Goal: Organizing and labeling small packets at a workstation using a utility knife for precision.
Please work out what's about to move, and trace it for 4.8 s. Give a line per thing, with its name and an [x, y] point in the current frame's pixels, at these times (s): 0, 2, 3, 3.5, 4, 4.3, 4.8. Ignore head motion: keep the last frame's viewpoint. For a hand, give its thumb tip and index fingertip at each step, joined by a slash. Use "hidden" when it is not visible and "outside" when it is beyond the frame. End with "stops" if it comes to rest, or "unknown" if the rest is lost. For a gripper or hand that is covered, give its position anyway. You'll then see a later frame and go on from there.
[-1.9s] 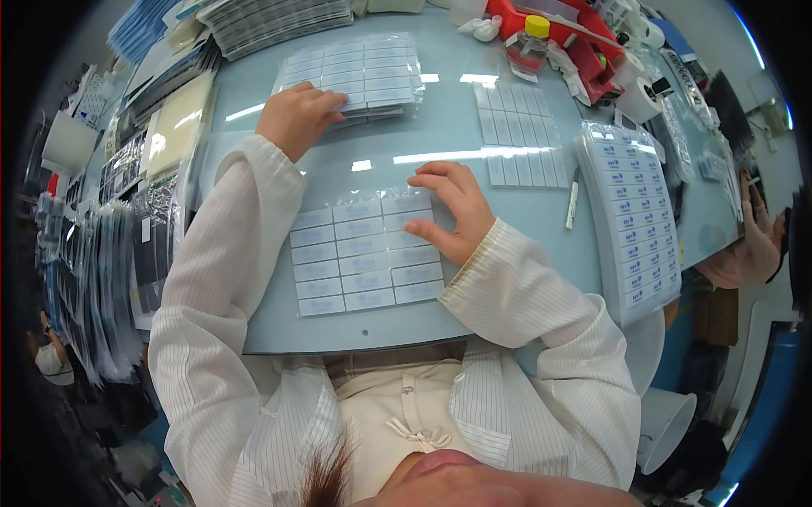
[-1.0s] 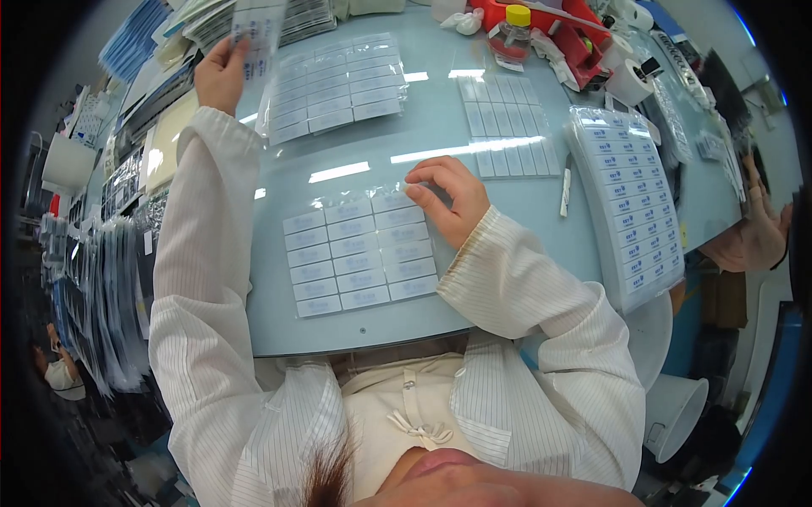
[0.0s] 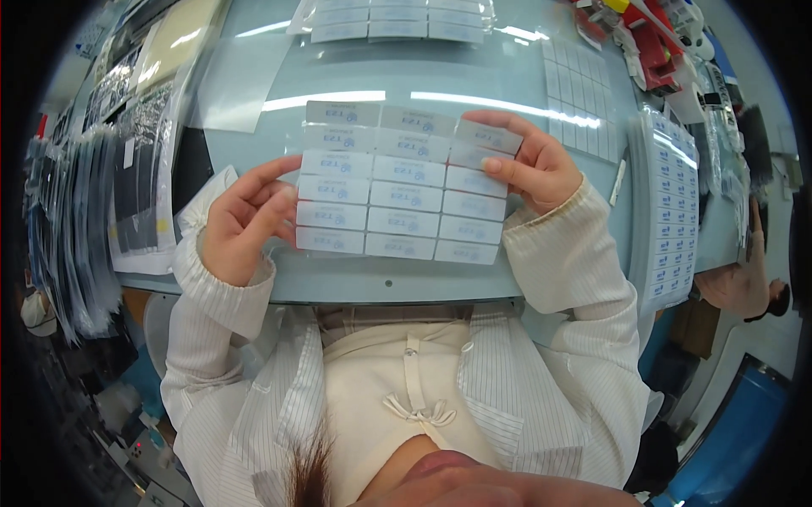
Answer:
left hand: [281, 193]/[293, 162] [318, 247]/[312, 195] [340, 263]/[343, 231] [340, 260]/[342, 228] [324, 171]/[342, 128] [321, 158]/[340, 122] [329, 154]/[342, 106]
right hand: [481, 165]/[466, 121] [488, 168]/[493, 129] [495, 226]/[492, 190] [445, 177]/[432, 132] [440, 176]/[437, 133] [442, 159]/[440, 122] [455, 97]/[444, 71]

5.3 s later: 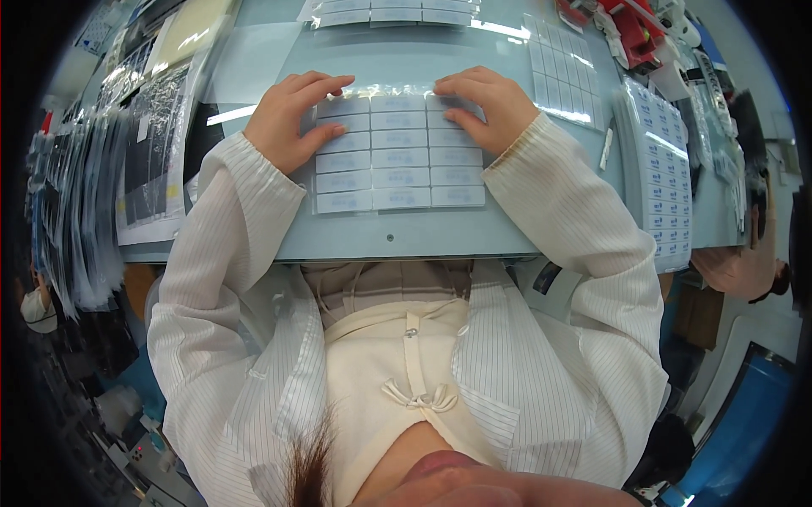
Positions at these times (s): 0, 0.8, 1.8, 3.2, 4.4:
clear sheet of white labels with blue print: [400, 148] [400, 148] [395, 154] [399, 179] [399, 179]
clear sheet of white labels with blue print: hidden hidden [394, 155] [400, 178] hidden
left hand: [337, 127]/[351, 81] [337, 125]/[349, 90] [358, 120]/[364, 88] [311, 267]/[310, 252] [349, 279]/[357, 279]
right hand: [454, 110]/[442, 90] [455, 115]/[448, 99] [419, 200]/[431, 202] [437, 124]/[427, 94] [441, 120]/[431, 90]

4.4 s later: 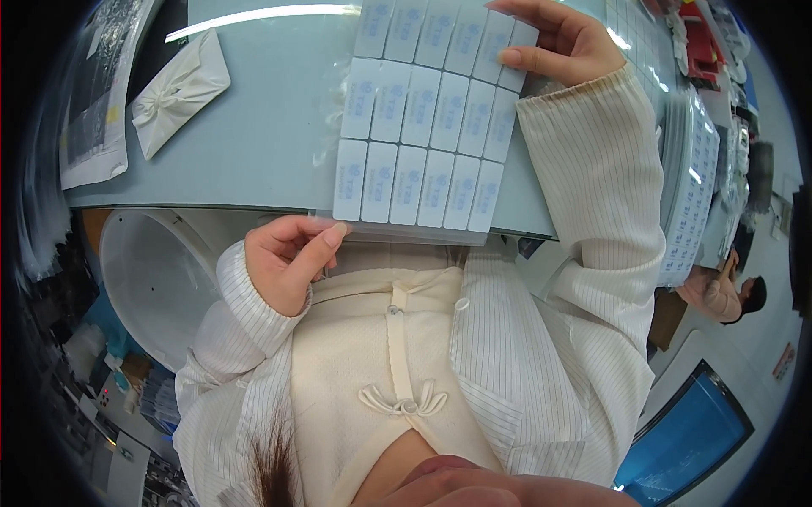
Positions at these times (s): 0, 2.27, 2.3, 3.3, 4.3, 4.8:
white-handled utility knife: hidden hidden hidden [659, 139] [368, 225] [367, 225]
right hand: [502, 51]/[488, 12] [506, 57]/[498, 17] [505, 57]/[498, 18] [645, 143]/[662, 141] [438, 230]/[417, 209] [436, 245]/[412, 212]

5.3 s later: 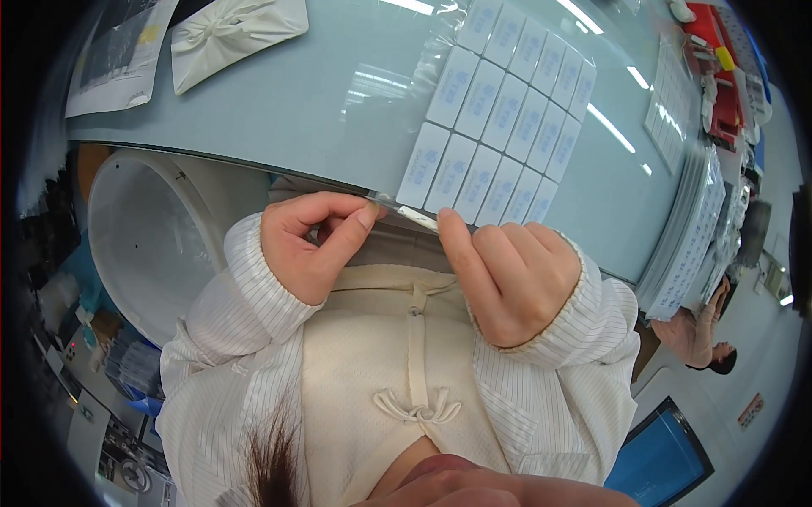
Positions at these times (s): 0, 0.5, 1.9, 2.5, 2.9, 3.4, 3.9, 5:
white-handled utility knife: [417, 218] [430, 224] [578, 200] [564, 166] [544, 168] [537, 178] [481, 260] [476, 252]
left hand: [366, 217]/[376, 212] [365, 215]/[373, 209] [118, 230]/[121, 230] [141, 255]/[138, 253] [342, 176]/[384, 95] [392, 182]/[444, 109] [453, 69]/[500, 32] [512, 51]/[511, 15]
right hand: [486, 265]/[458, 215] [497, 273]/[470, 218] [604, 218]/[596, 209] [551, 198]/[579, 162] [529, 181]/[575, 125] [526, 190]/[574, 121] [483, 244]/[489, 205] [481, 238]/[484, 202]

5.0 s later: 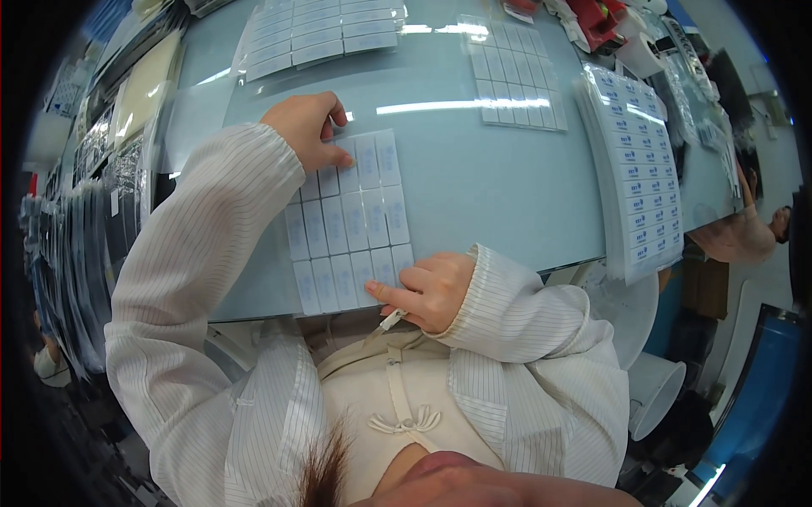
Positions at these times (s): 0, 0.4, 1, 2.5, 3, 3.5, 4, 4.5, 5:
clear sheet of white labels with blue print: [348, 223] [346, 220] [347, 219] [342, 238] [345, 241] [346, 237] [353, 227] [345, 232] [337, 238]
white-handled utility knife: [391, 321] [387, 318] [386, 317] [286, 142] [343, 116] [356, 133] [374, 157] [409, 277] [407, 269]
left hand: [344, 163]/[332, 133] [344, 161]/[335, 133] [358, 152]/[345, 144] [353, 314]/[365, 307] [351, 316]/[366, 312] [333, 315]/[352, 318] [334, 313]/[354, 321] [315, 306]/[349, 320] [314, 308]/[349, 322]
right hand: [393, 309]/[376, 284] [405, 307]/[376, 283] [401, 309]/[376, 283] [299, 174]/[318, 150] [340, 160]/[348, 142] [340, 144]/[348, 130] [370, 208]/[368, 167] [410, 302]/[391, 238] [409, 292]/[388, 220]

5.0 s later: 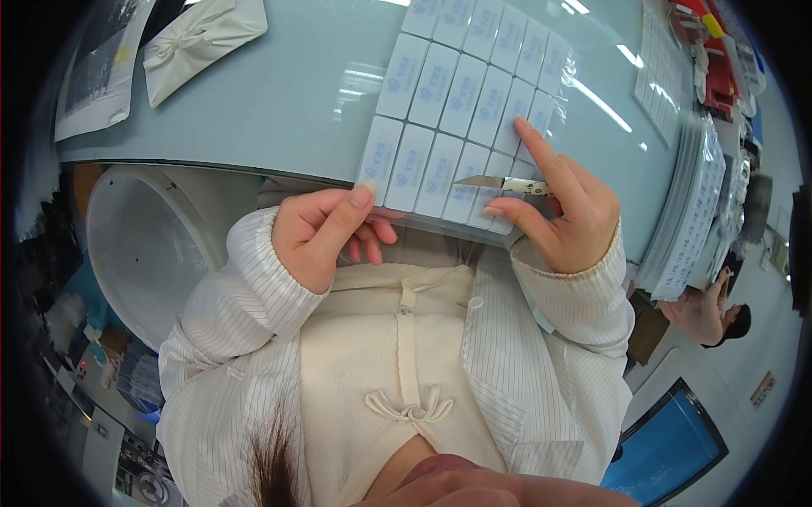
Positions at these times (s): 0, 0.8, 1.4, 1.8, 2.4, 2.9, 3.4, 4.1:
white-handled utility knife: [513, 185] [433, 225] [410, 226] [408, 225] [384, 220] [388, 222] [399, 225] [401, 227]
left hand: [363, 184]/[394, 218] [351, 217]/[363, 208] [351, 218]/[365, 215] [351, 219]/[366, 218] [349, 219]/[363, 219] [357, 223]/[360, 208] stops
right hand: [493, 211]/[524, 120] [463, 241]/[465, 224] [444, 245]/[438, 226] [447, 245]/[438, 226] [436, 267]/[415, 219] [433, 266]/[425, 224] [444, 250]/[433, 230] [447, 272]/[438, 228]

